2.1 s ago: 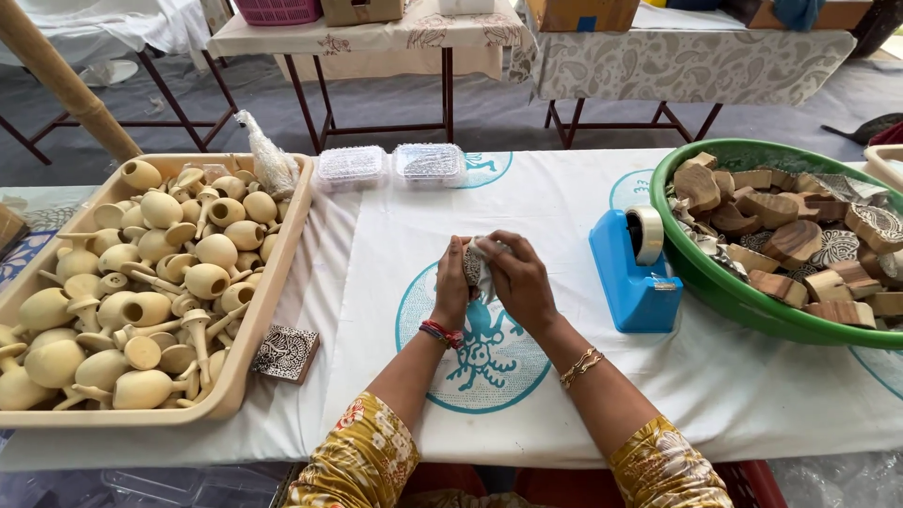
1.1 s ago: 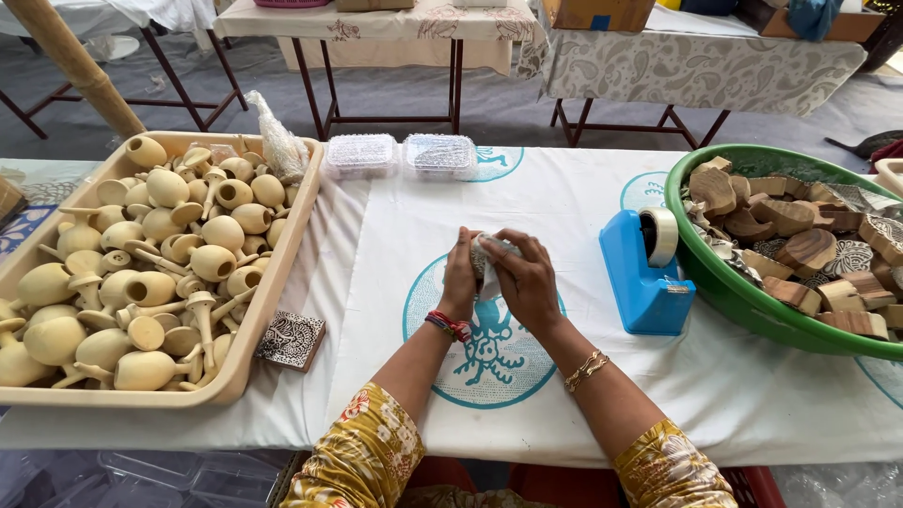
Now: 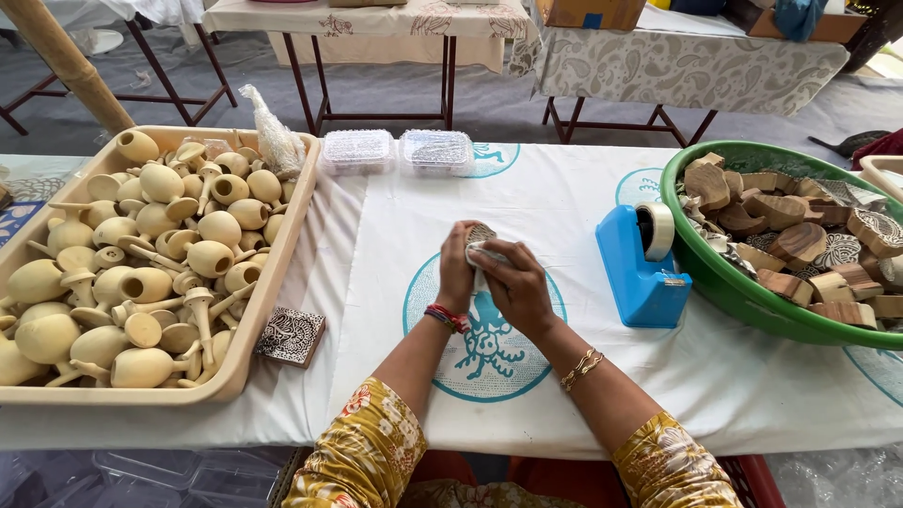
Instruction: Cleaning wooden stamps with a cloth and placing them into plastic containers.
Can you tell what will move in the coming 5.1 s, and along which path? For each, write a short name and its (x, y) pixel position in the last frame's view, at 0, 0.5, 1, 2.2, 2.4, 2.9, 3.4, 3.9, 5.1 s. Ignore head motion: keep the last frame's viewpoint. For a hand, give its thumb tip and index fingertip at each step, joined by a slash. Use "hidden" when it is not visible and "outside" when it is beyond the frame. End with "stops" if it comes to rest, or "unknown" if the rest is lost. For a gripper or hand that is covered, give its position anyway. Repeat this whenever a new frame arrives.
small grey-white cloth: (481, 262) (494, 258) (496, 267) (495, 270) (495, 269) (496, 259) (509, 282) (508, 284) (518, 245)
left hand: (455, 224)/(481, 226) (441, 219)/(468, 218) (456, 220)/(475, 231) (459, 225)/(477, 236) (467, 228)/(481, 234) (469, 229)/(474, 225) (477, 231)/(484, 232) (488, 233)/(474, 220) (505, 263)/(498, 238)
right hand: (482, 268)/(468, 254) (483, 263)/(483, 234) (482, 270)/(484, 247) (477, 280)/(483, 261) (476, 279)/(490, 268) (486, 265)/(489, 252) (498, 249)/(484, 262) (498, 252)/(484, 258) (502, 239)/(502, 233)

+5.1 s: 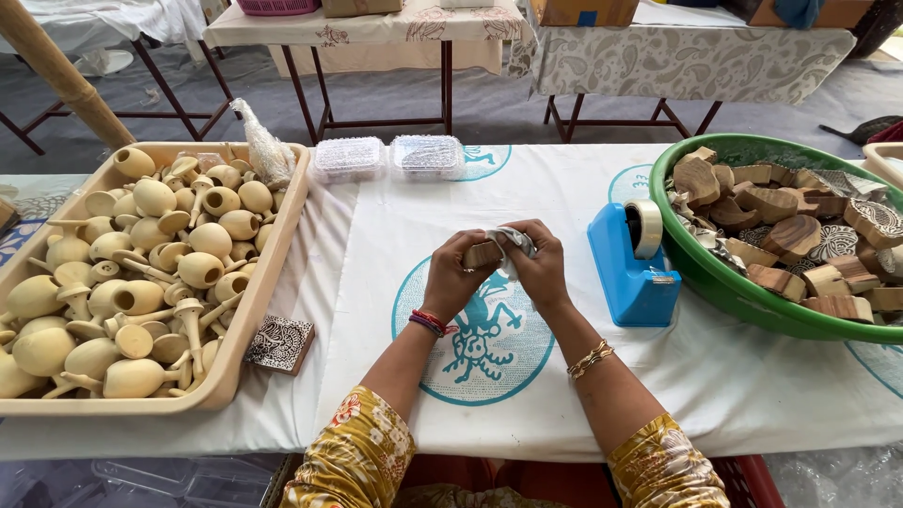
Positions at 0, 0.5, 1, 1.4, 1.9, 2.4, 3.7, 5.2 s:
small grey-white cloth: (512, 246) (503, 249) (507, 249) (495, 254) (512, 247) (503, 251) (518, 239) (503, 256)
left hand: (500, 264)/(492, 239) (493, 257)/(491, 234) (495, 256)/(490, 230) (493, 254)/(491, 231) (494, 253)/(482, 231) (488, 251)/(475, 218) (502, 267)/(498, 241) (491, 250)/(481, 232)
right hand: (496, 240)/(496, 234) (486, 250)/(488, 236) (490, 246)/(494, 236) (481, 255)/(485, 242) (505, 240)/(504, 226) (495, 250)/(493, 235) (507, 229)/(506, 236) (493, 236)/(481, 229)

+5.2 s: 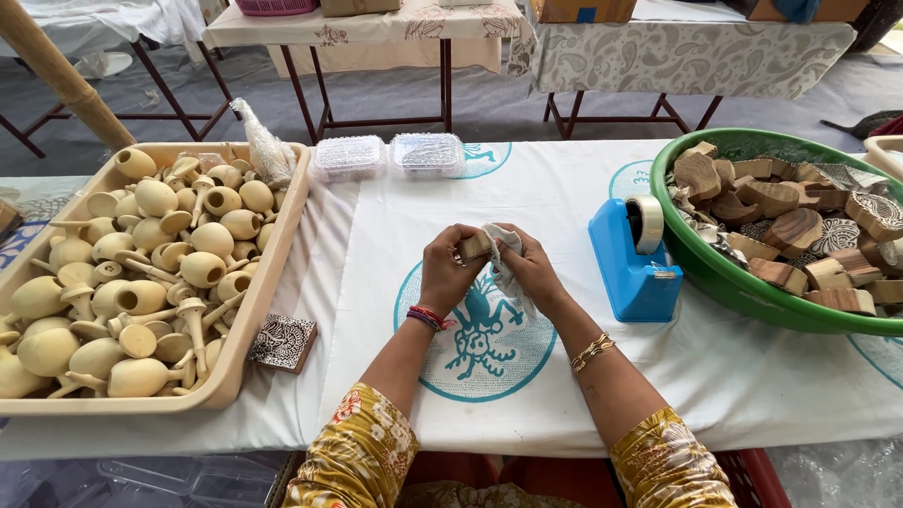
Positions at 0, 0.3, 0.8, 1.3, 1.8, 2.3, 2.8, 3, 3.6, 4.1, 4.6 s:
small grey-white cloth: (505, 260) (506, 251) (509, 253) (514, 256) (513, 257) (508, 260) (506, 261) (486, 258) (490, 254) (509, 257) (499, 255)
right hand: (494, 239)/(483, 232) (500, 232)/(491, 242) (504, 232)/(495, 244) (503, 235)/(499, 236) (506, 230)/(494, 235) (508, 229)/(495, 246) (505, 231)/(491, 254) (475, 249)/(486, 238) (483, 247)/(488, 233) (504, 240)/(492, 232) (487, 240)/(480, 234)

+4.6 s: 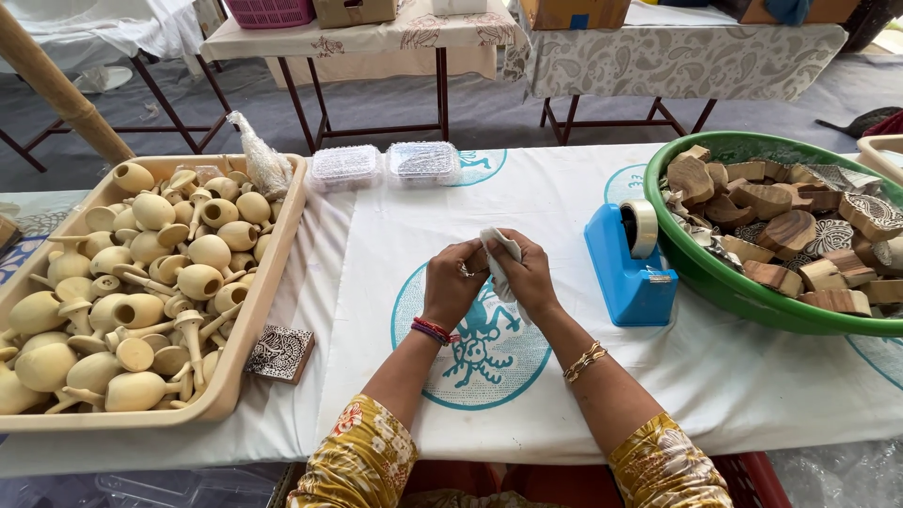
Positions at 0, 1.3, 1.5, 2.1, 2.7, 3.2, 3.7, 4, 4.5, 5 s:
carved wooden stamp: (478, 258) (480, 256) (488, 254) (473, 254) (478, 258) (474, 237) (494, 284) (495, 281) (474, 272) (474, 272)
small grey-white cloth: (499, 257) (507, 261) (513, 256) (502, 256) (506, 260) (506, 259) (538, 243) (525, 254) (533, 258) (530, 242)
left hand: (492, 265)/(485, 241) (494, 265)/(486, 241) (499, 265)/(490, 242) (489, 260)/(480, 241) (494, 262)/(483, 246) (480, 241)/(465, 215) (507, 274)/(498, 270) (494, 265)/(489, 258) (491, 311)/(460, 258) (385, 358)/(366, 311)
right hand: (487, 243)/(481, 237) (497, 239)/(488, 242) (508, 233)/(499, 243) (486, 249)/(482, 242) (487, 247)/(481, 242) (494, 250)/(483, 253) (533, 251)/(553, 223) (521, 262)/(530, 252) (534, 251)/(520, 233) (525, 248)/(523, 230)

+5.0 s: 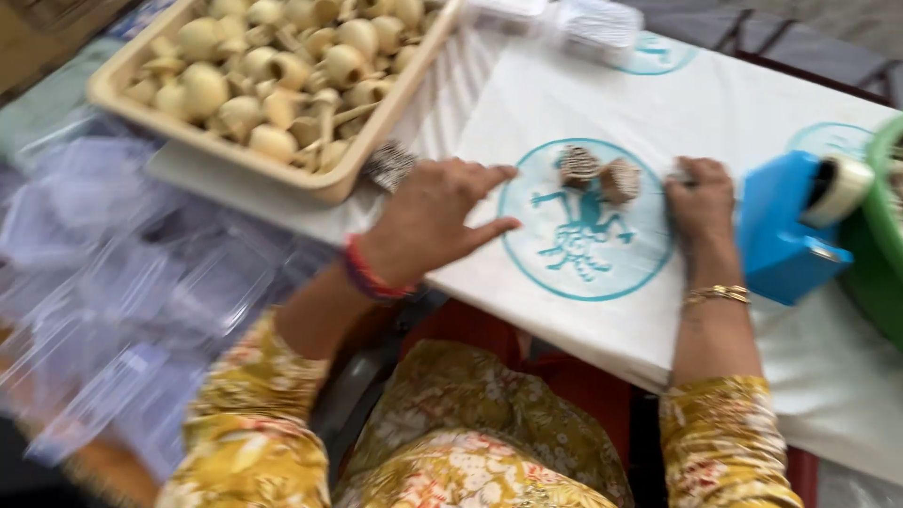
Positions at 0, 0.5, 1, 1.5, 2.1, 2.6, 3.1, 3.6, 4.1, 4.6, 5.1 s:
small grey-white cloth: (679, 178) (701, 170) (700, 193) (658, 223) (660, 168) (628, 137) (669, 120) (676, 124) (682, 121) (673, 128) (673, 139)
clear plastic container: hidden (202, 270) (365, 260) (649, 167) (649, 158) (625, 140) (617, 169) (621, 149) (624, 154) (625, 170) (627, 169)
left hand: (519, 229)/(514, 174) (238, 312)/(192, 236) (355, 313)/(348, 209) (632, 141)/(652, 141) (608, 125)/(649, 154) (572, 105)/(628, 138) (595, 122)/(639, 162) (583, 109)/(634, 142) (585, 119)/(630, 137) (594, 131)/(624, 146) (595, 131)/(625, 147)
right hand: (669, 182)/(676, 162) (693, 179)/(700, 157) (725, 193)/(713, 185) (657, 205)/(650, 184) (650, 185)/(666, 164) (610, 199)/(628, 141) (646, 164)/(663, 125) (660, 166)/(671, 135) (661, 159)/(673, 125) (659, 163)/(659, 131) (661, 161)/(659, 136)

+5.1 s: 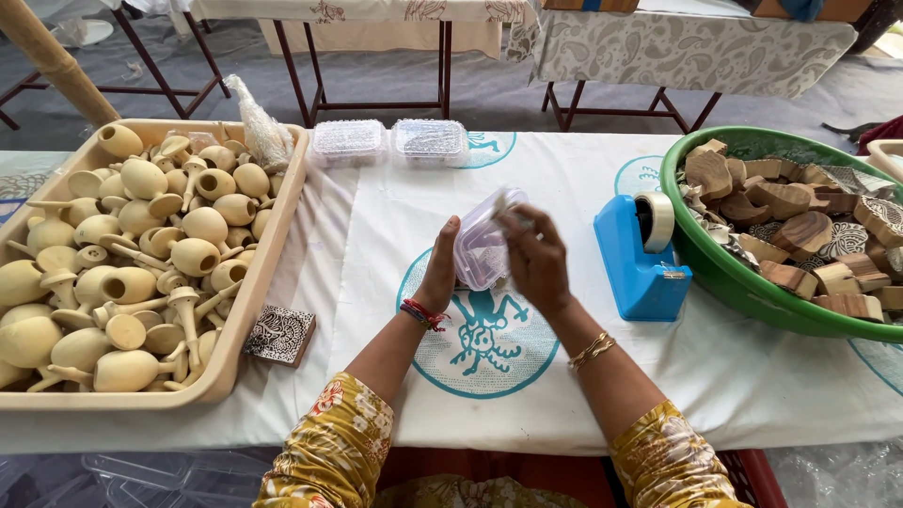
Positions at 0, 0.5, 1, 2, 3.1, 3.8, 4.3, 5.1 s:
small grey-white cloth: (506, 212) (495, 220) (479, 232) (488, 235) (483, 225) (475, 244) (456, 263) (464, 259)
clear plastic container: (488, 240) (493, 241) (491, 236) (463, 217) (462, 212) (463, 215) (466, 219) (497, 238)
left hand: (447, 222)/(482, 221) (450, 224)/(485, 225) (444, 220)/(478, 226) (411, 206)/(462, 195) (402, 203)/(459, 192) (407, 203)/(462, 195) (410, 205)/(466, 202) (446, 222)/(490, 232)
right hand: (505, 230)/(495, 213) (499, 238)/(488, 222) (482, 252)/(472, 236) (487, 251)/(484, 239) (482, 246)/(481, 231) (472, 268)/(467, 256) (461, 279)/(453, 270) (465, 277)/(460, 264)

